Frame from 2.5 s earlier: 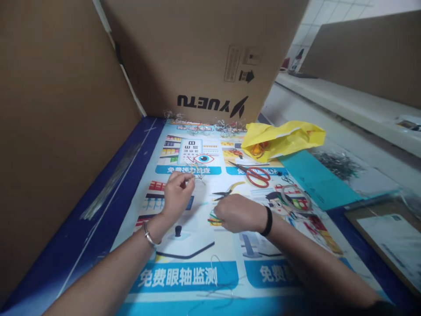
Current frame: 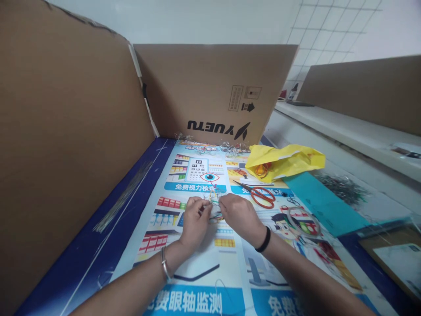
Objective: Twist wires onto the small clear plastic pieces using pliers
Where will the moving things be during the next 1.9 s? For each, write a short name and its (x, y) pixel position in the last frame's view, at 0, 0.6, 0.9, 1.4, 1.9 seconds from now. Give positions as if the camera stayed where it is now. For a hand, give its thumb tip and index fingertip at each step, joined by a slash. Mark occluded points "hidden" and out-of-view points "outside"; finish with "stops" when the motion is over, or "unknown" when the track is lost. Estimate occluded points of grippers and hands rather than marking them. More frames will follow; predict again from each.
green wire tie: (215, 204) (217, 211) (217, 212) stops
left hand: (209, 205)/(212, 207) (209, 207)/(215, 205) (208, 206)/(214, 207) (207, 203)/(213, 200) (208, 203)/(215, 198)
right hand: (223, 203)/(222, 208) (219, 205)/(215, 210) (217, 205)/(213, 209) (220, 202)/(217, 205) (220, 205)/(216, 207)

